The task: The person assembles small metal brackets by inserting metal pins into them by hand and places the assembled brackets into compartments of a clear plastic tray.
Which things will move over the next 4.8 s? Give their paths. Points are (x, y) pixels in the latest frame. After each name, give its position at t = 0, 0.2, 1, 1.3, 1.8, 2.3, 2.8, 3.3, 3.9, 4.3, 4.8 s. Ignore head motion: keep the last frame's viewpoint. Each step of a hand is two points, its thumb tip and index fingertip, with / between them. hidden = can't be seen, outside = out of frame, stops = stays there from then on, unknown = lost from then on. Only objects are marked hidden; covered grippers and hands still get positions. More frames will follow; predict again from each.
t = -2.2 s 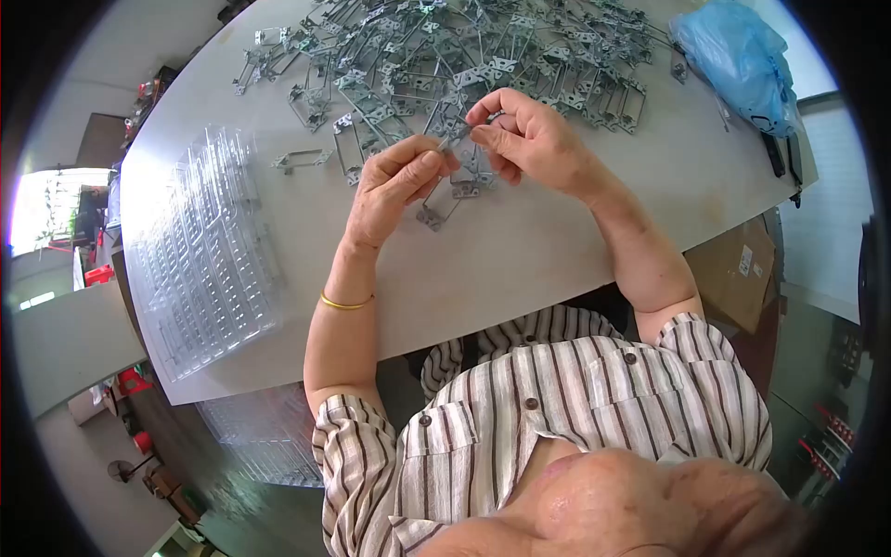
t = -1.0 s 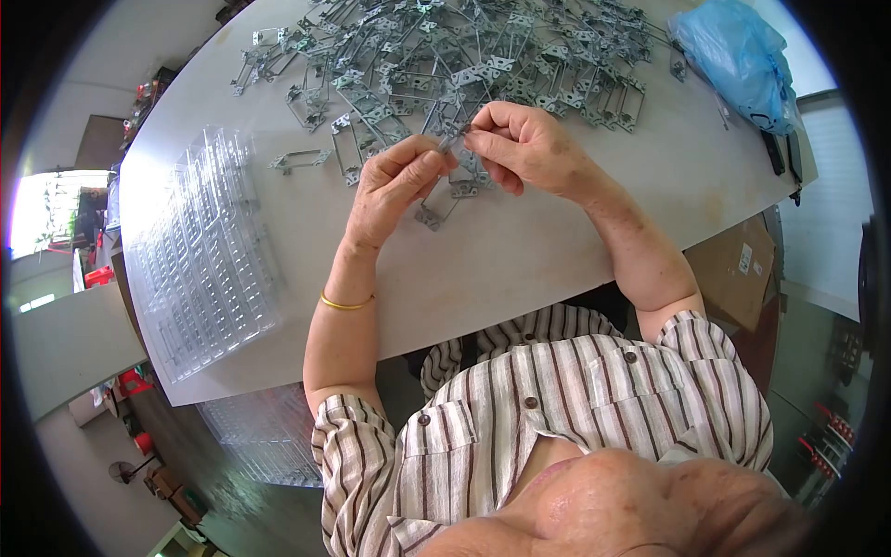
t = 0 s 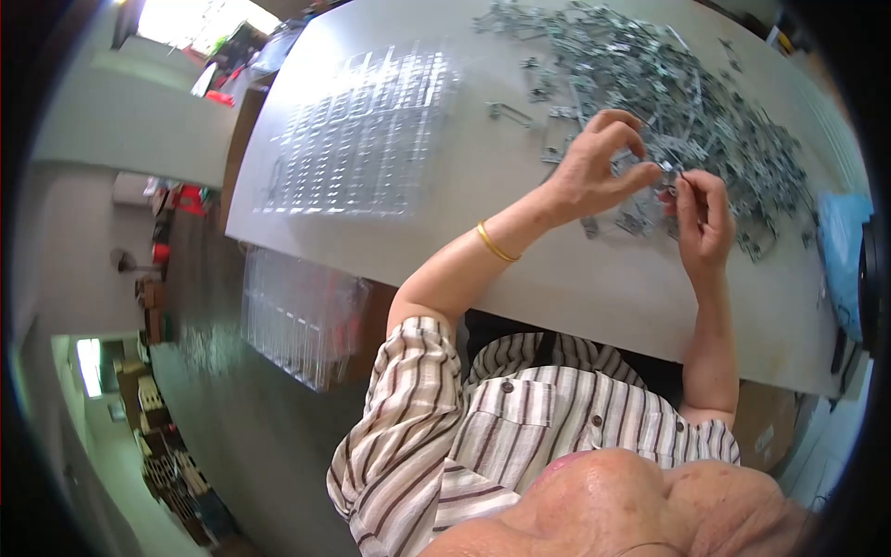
small metal bracket: (660, 171) (649, 168) (574, 179) (376, 90) (262, 99) (283, 94) (290, 107) stops
thin metal pin: (682, 177) (670, 176) (587, 199) (501, 284) (420, 287) (422, 278) (421, 282) (418, 324) hidden hidden hidden
left hand: (655, 177)/(643, 157) (647, 177)/(630, 161) (563, 176)/(552, 180) (376, 124)/(370, 134) (257, 120)/(255, 120) (271, 110)/(273, 108) (278, 112)/(271, 112) (326, 20)/(302, 32) unknown
right hand: (680, 184)/(681, 179) (670, 189)/(671, 181) (602, 212)/(607, 206) (516, 288)/(516, 281) (429, 289)/(428, 283) (434, 284)/(432, 273) (431, 287)/(431, 278) (434, 321)/(436, 316) (457, 340)/(448, 336) (461, 328)/(458, 325) (466, 333)/(473, 328)

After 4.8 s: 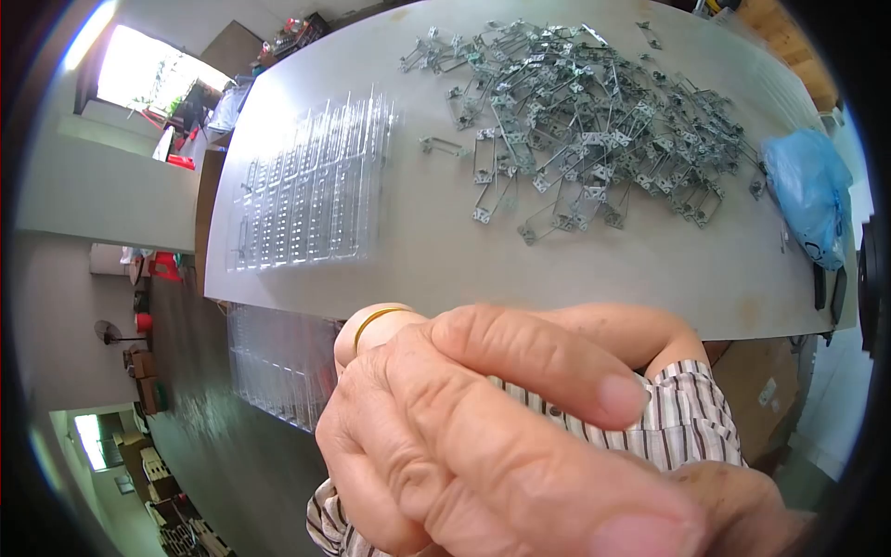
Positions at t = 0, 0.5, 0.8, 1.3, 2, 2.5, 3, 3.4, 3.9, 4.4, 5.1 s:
small metal bracket: (444, 146) (444, 146) (444, 146) (452, 143) (493, 137) (547, 170) (555, 168) (545, 175) (544, 181) (547, 181) (541, 209)
thin metal pin: hidden hidden (440, 362) (441, 361) (504, 254) (556, 159) (572, 159) (571, 165) (564, 172) (563, 173) (567, 180)
left hand: outside/(555, 535) (560, 302)/(557, 290) (453, 142)/(451, 125) (451, 149)/(449, 147) (511, 142)/(486, 133) (555, 195)/(534, 160) (541, 176)/(546, 186) (526, 171)/(538, 189) (535, 181)/(546, 191) (543, 198)/(547, 190) (553, 223)/(552, 215)
right hand: (451, 364)/(456, 358) (450, 355)/(451, 351) (457, 356)/(453, 353) (452, 360)/(456, 350) (522, 279)/(523, 281) (560, 167)/(567, 161) (572, 171)/(582, 165) (577, 171)/(582, 165) (572, 181)/(575, 179) (566, 184)/(567, 172) (572, 187)/(578, 191)

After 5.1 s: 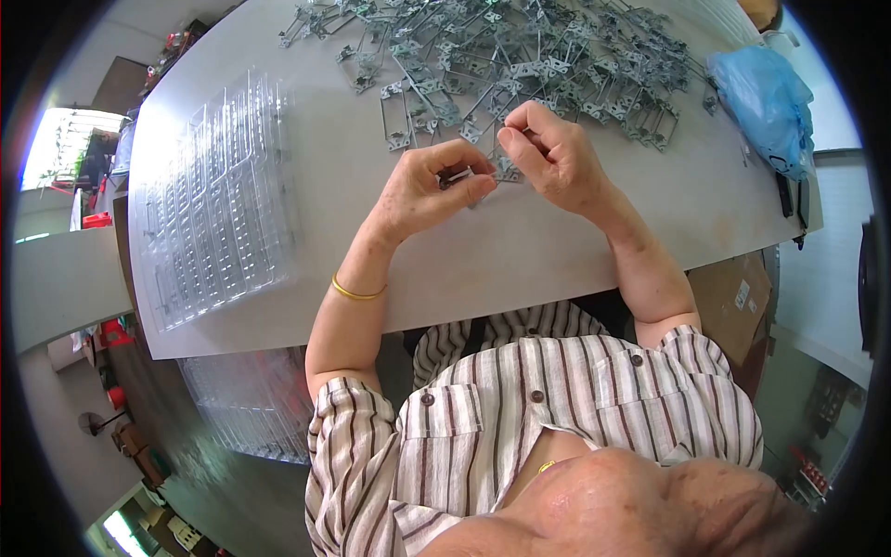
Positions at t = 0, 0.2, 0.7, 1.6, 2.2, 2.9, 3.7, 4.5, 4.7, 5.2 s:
small metal bracket: (471, 170) (471, 171) (440, 145) (458, 140) (487, 173) (458, 143) (439, 134) (461, 129) (458, 143) (461, 136)
thin metal pin: (497, 128) (496, 126) (488, 123) (485, 129) (496, 153) (484, 139) (489, 130) (511, 112) (499, 127) (503, 122)
left hand: (489, 183)/(485, 174) (487, 187)/(482, 181) (429, 131)/(448, 148) (452, 149)/(455, 167) (481, 191)/(483, 187) (453, 144)/(458, 150) (438, 151)/(443, 94) (437, 154)/(450, 105) (426, 130)/(450, 130) (441, 132)/(459, 144)
right hand: (505, 136)/(513, 140) (503, 135)/(512, 136) (501, 135)/(499, 134) (501, 129)/(487, 129) (498, 134)/(500, 151) (497, 144)/(494, 150) (500, 136)/(498, 147) (519, 122)/(522, 120) (508, 140)/(520, 132) (514, 133)/(519, 124)

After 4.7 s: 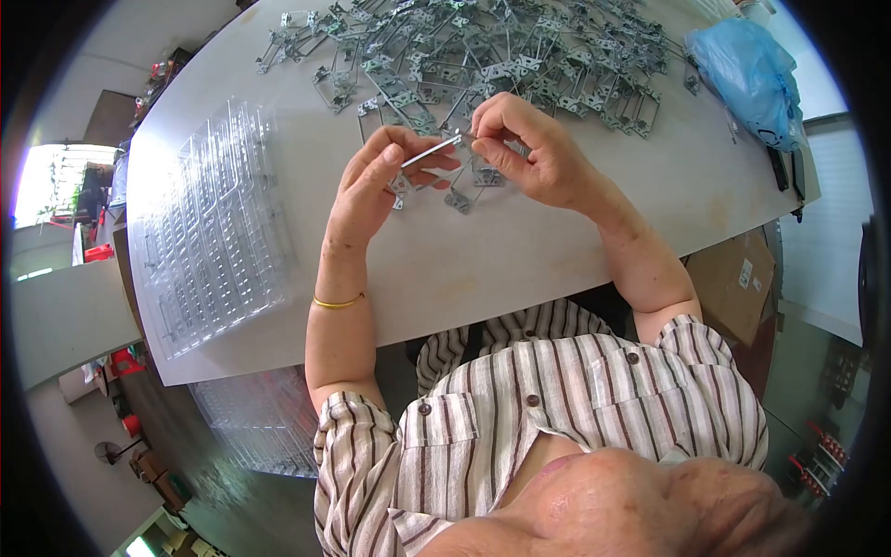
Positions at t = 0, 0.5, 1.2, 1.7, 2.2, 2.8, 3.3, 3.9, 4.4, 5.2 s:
small metal bracket: (429, 156) (432, 148) (445, 146) (446, 154) (421, 148) (430, 144) (448, 156) (438, 155) stops
thin metal pin: (468, 135) (471, 129) (467, 132) (466, 139) (472, 124) (466, 128) (471, 136) (478, 122) (468, 140) (462, 156)
left hand: (395, 146)/(421, 143) (412, 146)/(432, 156) (432, 163)/(441, 166) (448, 183)/(451, 181) (403, 146)/(416, 159) (409, 152)/(425, 158) (429, 169)/(441, 171) (424, 159)/(442, 161) (427, 161)/(439, 167) (427, 166)/(437, 162)
right hand: (478, 147)/(489, 138) (483, 139)/(488, 130) (478, 141)/(474, 131) (477, 144)/(480, 149) (482, 130)/(481, 133) (479, 140)/(479, 140) (481, 132)/(471, 143) (486, 124)/(486, 133) (473, 147)/(474, 155) (476, 165)/(480, 160)

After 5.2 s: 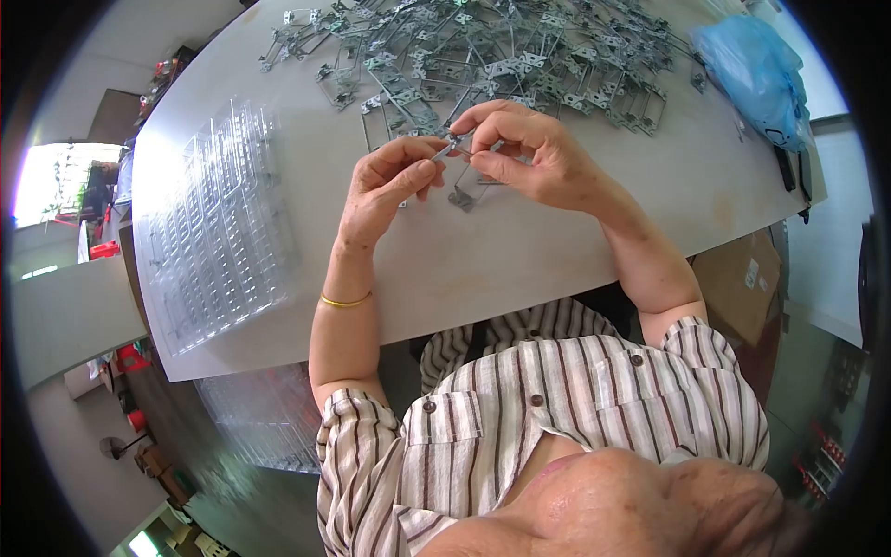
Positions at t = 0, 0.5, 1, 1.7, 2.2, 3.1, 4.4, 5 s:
small metal bracket: (439, 156) (435, 129) (443, 148) (441, 141) (314, 161) (166, 291) (170, 298) (170, 298)
thin metal pin: (465, 155) (455, 158) (445, 173) (442, 165) (427, 203) (344, 378) (350, 360) (419, 317)
left hand: (430, 164)/(440, 160) (405, 142)/(395, 127) (422, 148)/(430, 159) (422, 136)/(427, 146) (289, 185)/(287, 186) (163, 322)/(164, 319) (164, 409)/(173, 421) (287, 255)/(284, 298)
right hand: (479, 163)/(483, 158) (476, 160)/(481, 154) (463, 169)/(465, 167) (458, 159)/(455, 157) (438, 201)/(435, 199) (353, 373)/(346, 368) (361, 357)/(351, 355) (436, 319)/(427, 314)

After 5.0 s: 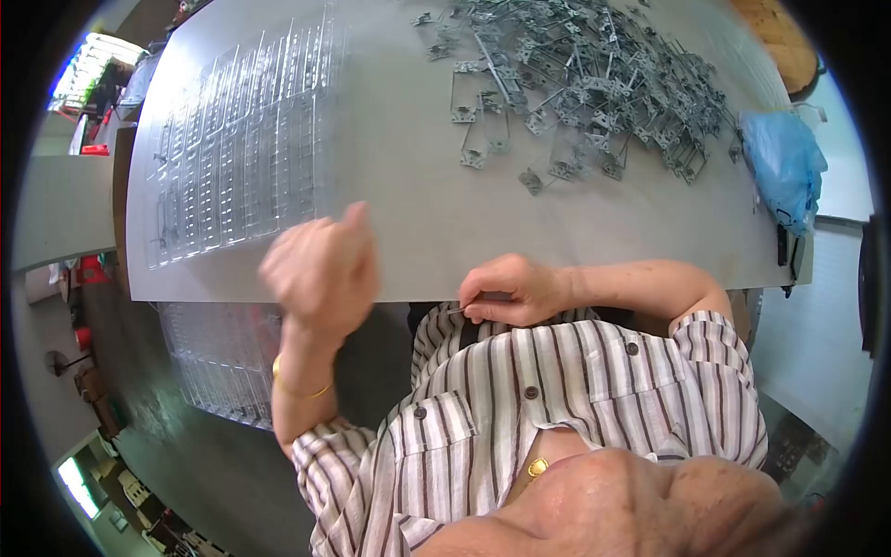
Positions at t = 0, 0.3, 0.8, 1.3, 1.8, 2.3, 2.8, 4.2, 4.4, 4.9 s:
small metal bracket: (483, 141) (483, 141) (483, 141) (475, 130) (506, 123) (533, 140) (534, 152) (533, 190) (552, 173) (512, 147)
thin metal pin: (458, 309) (490, 282) (494, 285) (489, 283) (515, 260) (595, 115) (576, 130) (560, 172) (561, 163) (562, 142)
left hand: (355, 210)/(341, 259) (492, 110)/(474, 124) (492, 115)/(475, 128) (468, 114)/(457, 127) (511, 107)/(510, 116) (545, 129)/(554, 108) (543, 150)/(558, 121) (543, 213)/(548, 185) (548, 189)/(557, 170) (523, 130)/(549, 126)
right hand: (475, 315)/(468, 308) (512, 291)/(510, 288) (513, 292)/(512, 289) (510, 291)/(511, 288) (523, 268)/(521, 265) (603, 128)/(600, 124) (586, 145)/(588, 142) (566, 170)/(565, 173) (597, 148)/(595, 151) (574, 158)/(570, 156)

